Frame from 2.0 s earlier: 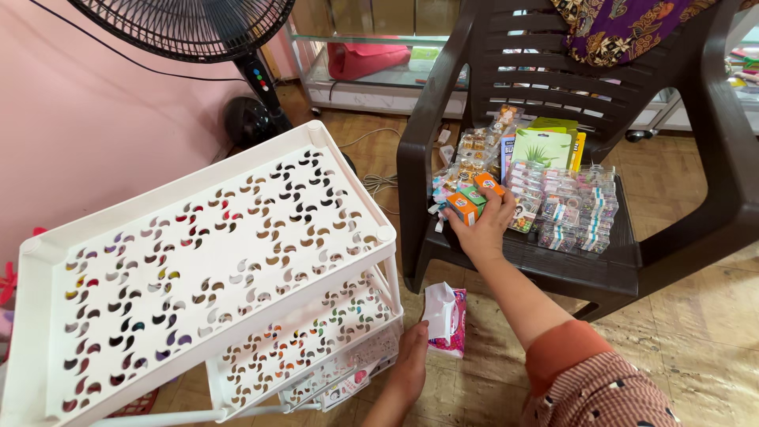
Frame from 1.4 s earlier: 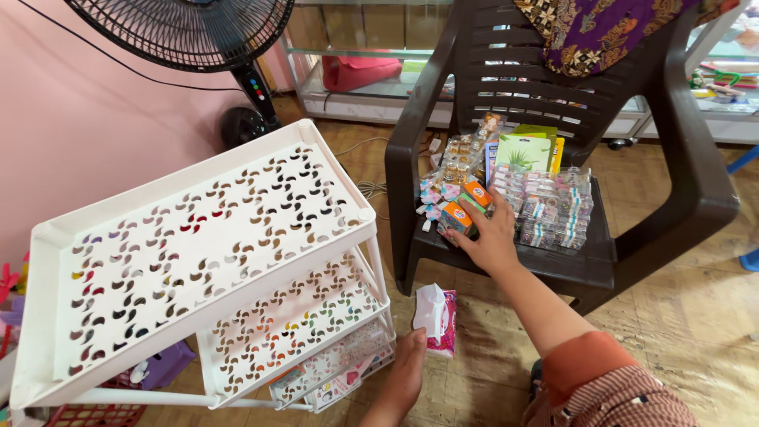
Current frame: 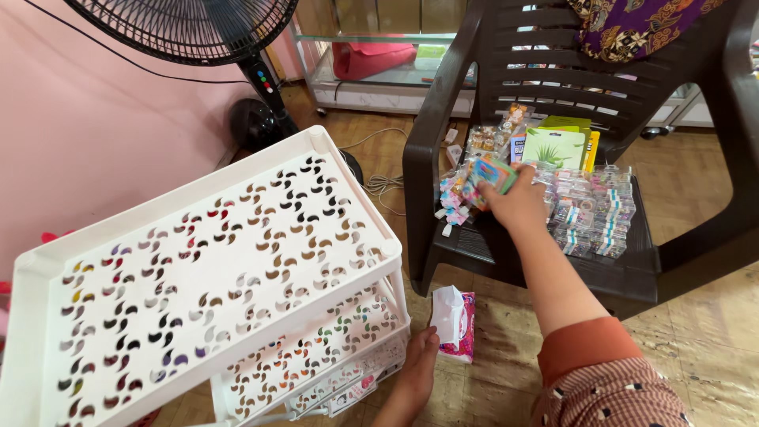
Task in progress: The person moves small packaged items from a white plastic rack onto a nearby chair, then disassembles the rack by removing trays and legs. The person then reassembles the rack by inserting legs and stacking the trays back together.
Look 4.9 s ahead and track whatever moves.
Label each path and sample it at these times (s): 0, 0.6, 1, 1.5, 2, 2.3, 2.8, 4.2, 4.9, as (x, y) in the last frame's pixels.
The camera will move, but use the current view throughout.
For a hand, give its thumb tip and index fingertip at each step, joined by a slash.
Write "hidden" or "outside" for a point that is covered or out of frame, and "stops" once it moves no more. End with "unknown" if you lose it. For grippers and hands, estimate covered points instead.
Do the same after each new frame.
small orange and blue box: hidden hidden (506, 180) (506, 180) (496, 178) (466, 195) (453, 225) (471, 225) (473, 228)
pair of small boxes, orange-blue and green: (492, 176) (495, 180) (548, 151) (542, 139) (533, 162) (504, 171) (481, 196) (486, 195) (490, 203)
left hand: (431, 339)/(433, 331) (436, 340)/(446, 336) (475, 335)/(471, 317) (500, 203)/(485, 188) (495, 184)/(475, 173) (464, 212)/(446, 200) (459, 239)/(437, 233) (485, 246)/(438, 215) (475, 316)/(460, 281)
right hand: (480, 188)/(521, 169) (502, 170)/(513, 166) (560, 149)/(573, 143) (547, 143)/(556, 132) (544, 148)/(544, 159) (520, 166)/(512, 156) (484, 206)/(494, 180) (475, 211)/(480, 180) (471, 212)/(488, 218)

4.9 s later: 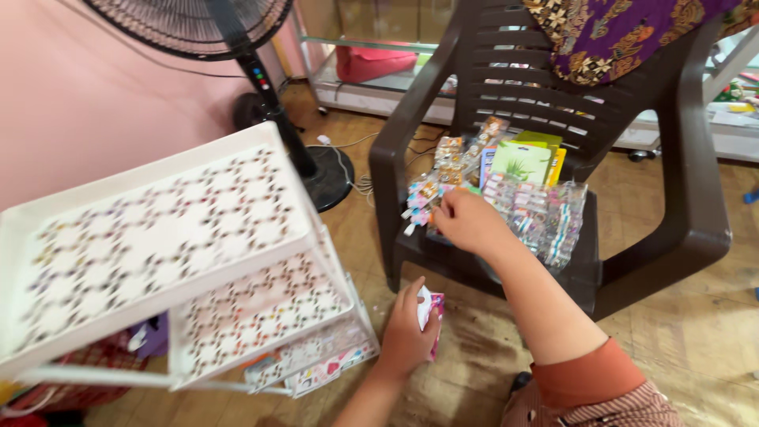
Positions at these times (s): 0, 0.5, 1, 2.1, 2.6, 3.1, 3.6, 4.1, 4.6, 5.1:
pair of orange and blue boxes: hidden (240, 368) (247, 367) outside outside outside outside (340, 424) (387, 397) (396, 380)
small green box with orange top: hidden hidden hidden hidden hidden (294, 346) (316, 361) (480, 272) (482, 234) (482, 237)
left hand: (433, 311)/(421, 277) (310, 387)/(312, 374) outside/(252, 417) outside/(283, 407) outside/(269, 418) outside/(268, 419) outside/(284, 409) outside/(329, 395) (393, 418)/(370, 383) (408, 400)/(382, 367)
right hand: (435, 213)/(452, 220) (363, 369)/(370, 362) (281, 364)/(266, 335) (302, 375)/(300, 366) (327, 314)/(326, 303) (306, 348)/(301, 323) (328, 374)/(313, 343) (487, 289)/(494, 251) (483, 250)/(496, 208) (483, 252)/(493, 230)

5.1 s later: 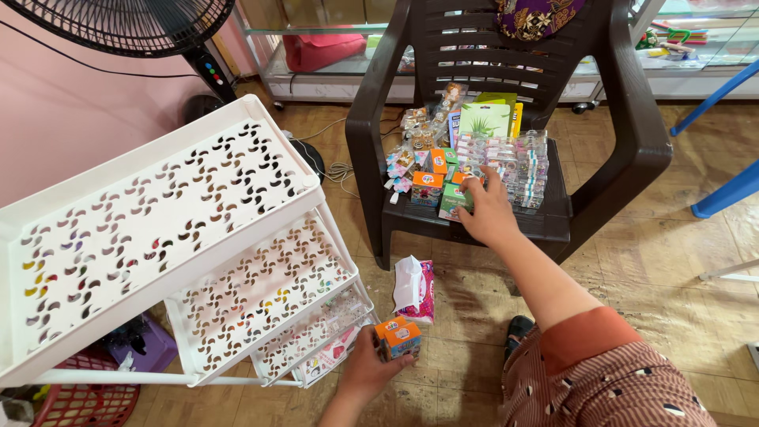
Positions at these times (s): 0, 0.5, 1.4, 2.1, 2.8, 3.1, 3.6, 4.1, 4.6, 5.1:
pair of orange and blue boxes: (397, 337) (401, 326) (420, 296) (442, 198) (458, 174) (448, 178) (449, 176) (448, 175) (459, 166) (459, 166)
left hand: (410, 359)/(381, 335) (414, 344)/(391, 322) (433, 312)/(406, 285) (448, 212)/(415, 180) (466, 221)/(426, 206) (465, 220)/(427, 206) (471, 222)/(421, 208) (467, 222)/(423, 198) (450, 236)/(418, 205) (340, 343)/(335, 319)
right hand: (460, 212)/(465, 189) (452, 213)/(476, 175) (441, 226)/(449, 196) (451, 202)/(439, 167) (467, 154)/(461, 158) (460, 156)/(457, 160) (461, 151)/(460, 148) (463, 153)/(466, 145) (466, 173)/(466, 166) (375, 343)/(366, 334)

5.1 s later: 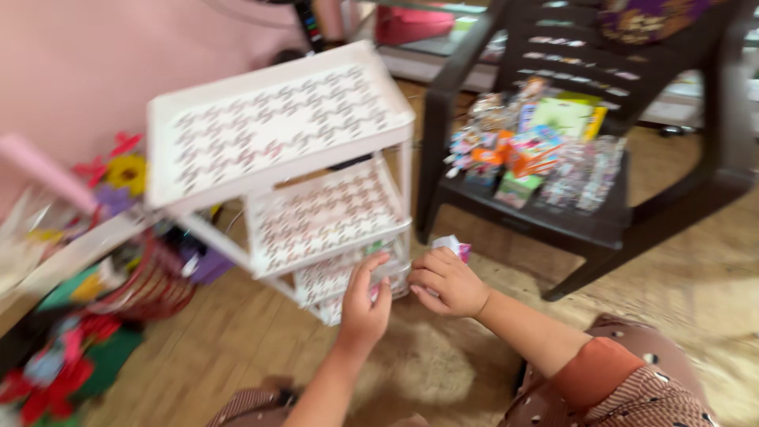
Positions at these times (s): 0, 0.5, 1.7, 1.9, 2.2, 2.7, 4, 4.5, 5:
small orange and blue box: hidden hidden (341, 296) (348, 302) (336, 296) (334, 287) (326, 286) (323, 286) (381, 289)
small yellow box: hidden hidden hidden hidden hidden (374, 274) (349, 287) (345, 285) (387, 308)
small green and white box: (375, 249) (375, 249) hidden hidden hidden hidden hidden (375, 259) (395, 288)
left hand: (385, 280)/(385, 258) (309, 320)/(307, 304) (347, 317)/(312, 278) (350, 324)/(329, 298) (344, 313)/(322, 292) (341, 294)/(326, 284) (338, 290)/(338, 286) (340, 285)/(332, 285) (375, 285)/(395, 284)
right hand: (415, 289)/(410, 279) (344, 283)/(341, 267) (345, 315)/(326, 280) (341, 283)/(332, 270) (341, 254)/(343, 237) (378, 283)/(377, 263) (365, 234)/(375, 213) (368, 273)/(386, 232) (396, 304)/(380, 275)

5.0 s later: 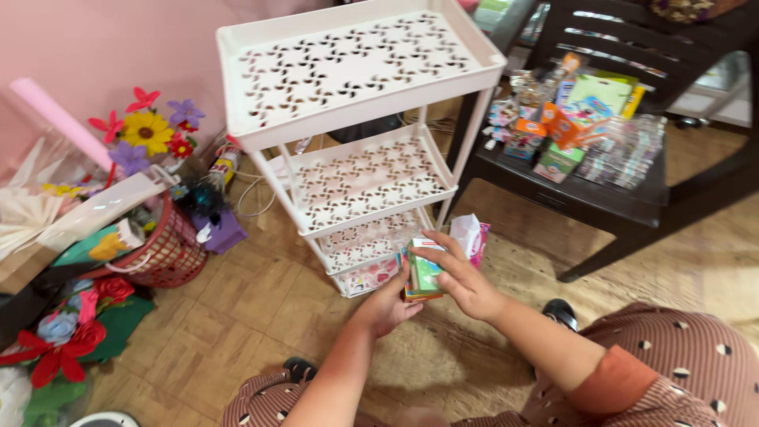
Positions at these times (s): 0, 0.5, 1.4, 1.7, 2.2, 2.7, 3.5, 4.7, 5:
white plastic tiered rack: (356, 113) (356, 113) (356, 113) (356, 113) (356, 113) (356, 113) (356, 113) (356, 113) (358, 153)
small orange and blue box: (404, 270) (432, 283) (606, 202) (635, 197) (640, 195) stops
small yellow box: (412, 288) (440, 275) (642, 195) (658, 182) (666, 178) (675, 173) (681, 171) stops
small green and white box: (427, 266) (458, 267) (673, 192) (683, 174) (671, 166) (690, 154) (702, 152) stops
left hand: (401, 265)/(417, 265) (431, 264)/(440, 265) (604, 187)/(628, 186) (620, 183)/(630, 194) (629, 189)/(628, 171) (659, 171)/(657, 151) (639, 191)/(630, 163) (367, 267)/(370, 258) (379, 271)/(382, 265)
right hand: (434, 279)/(417, 250) (459, 271)/(473, 231) (684, 193)/(667, 183) (698, 172)/(694, 169) (673, 174)/(710, 163) (687, 174)/(704, 158) (693, 170)/(721, 149) (410, 270)/(398, 247) (402, 264)/(391, 240)

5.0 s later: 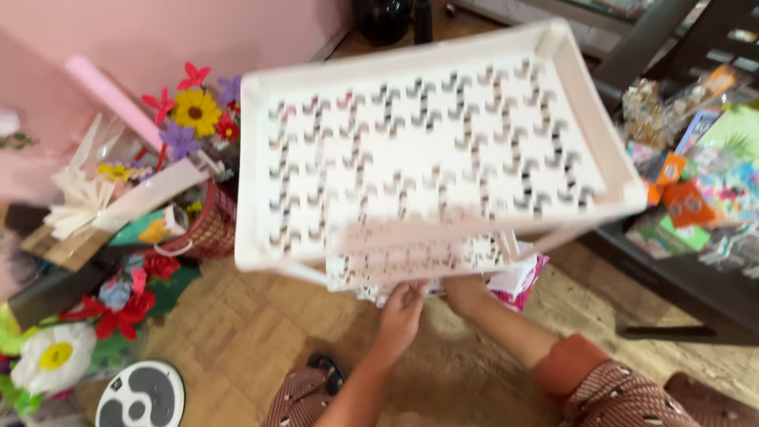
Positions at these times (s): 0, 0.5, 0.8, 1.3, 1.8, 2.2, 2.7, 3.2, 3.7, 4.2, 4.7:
white plastic tiered rack: (421, 178) (445, 180) (429, 170) (439, 164) (405, 158) (402, 200) (428, 169) stops
clear plastic packet: hidden hidden (425, 301) (393, 288) (378, 282) (377, 288) (388, 317) (385, 324) hidden hidden hidden
stack of pink sticker sheets: (424, 288) (424, 288) (424, 288) (424, 288) (424, 288) (413, 277) (422, 288) (433, 301) (488, 334) (502, 321) (556, 320)
left hand: (420, 294)/(424, 286) (430, 290)/(423, 268) (412, 299)/(406, 290) (377, 283)/(368, 276) (372, 279)/(361, 270) (370, 285)/(361, 278) (383, 324)/(378, 329) (379, 318)/(386, 321) (459, 321)/(462, 306) (478, 325)/(479, 307) (497, 326)/(513, 309)
right hand: (446, 286)/(439, 256) (447, 273)/(440, 260) (462, 298)/(464, 296) (484, 254)/(487, 254) (476, 255)/(487, 247) (415, 291)/(419, 268) (416, 286)/(415, 272) (469, 310)/(462, 301) (513, 392)/(494, 369) (527, 338)/(522, 320) (572, 341)/(572, 301)

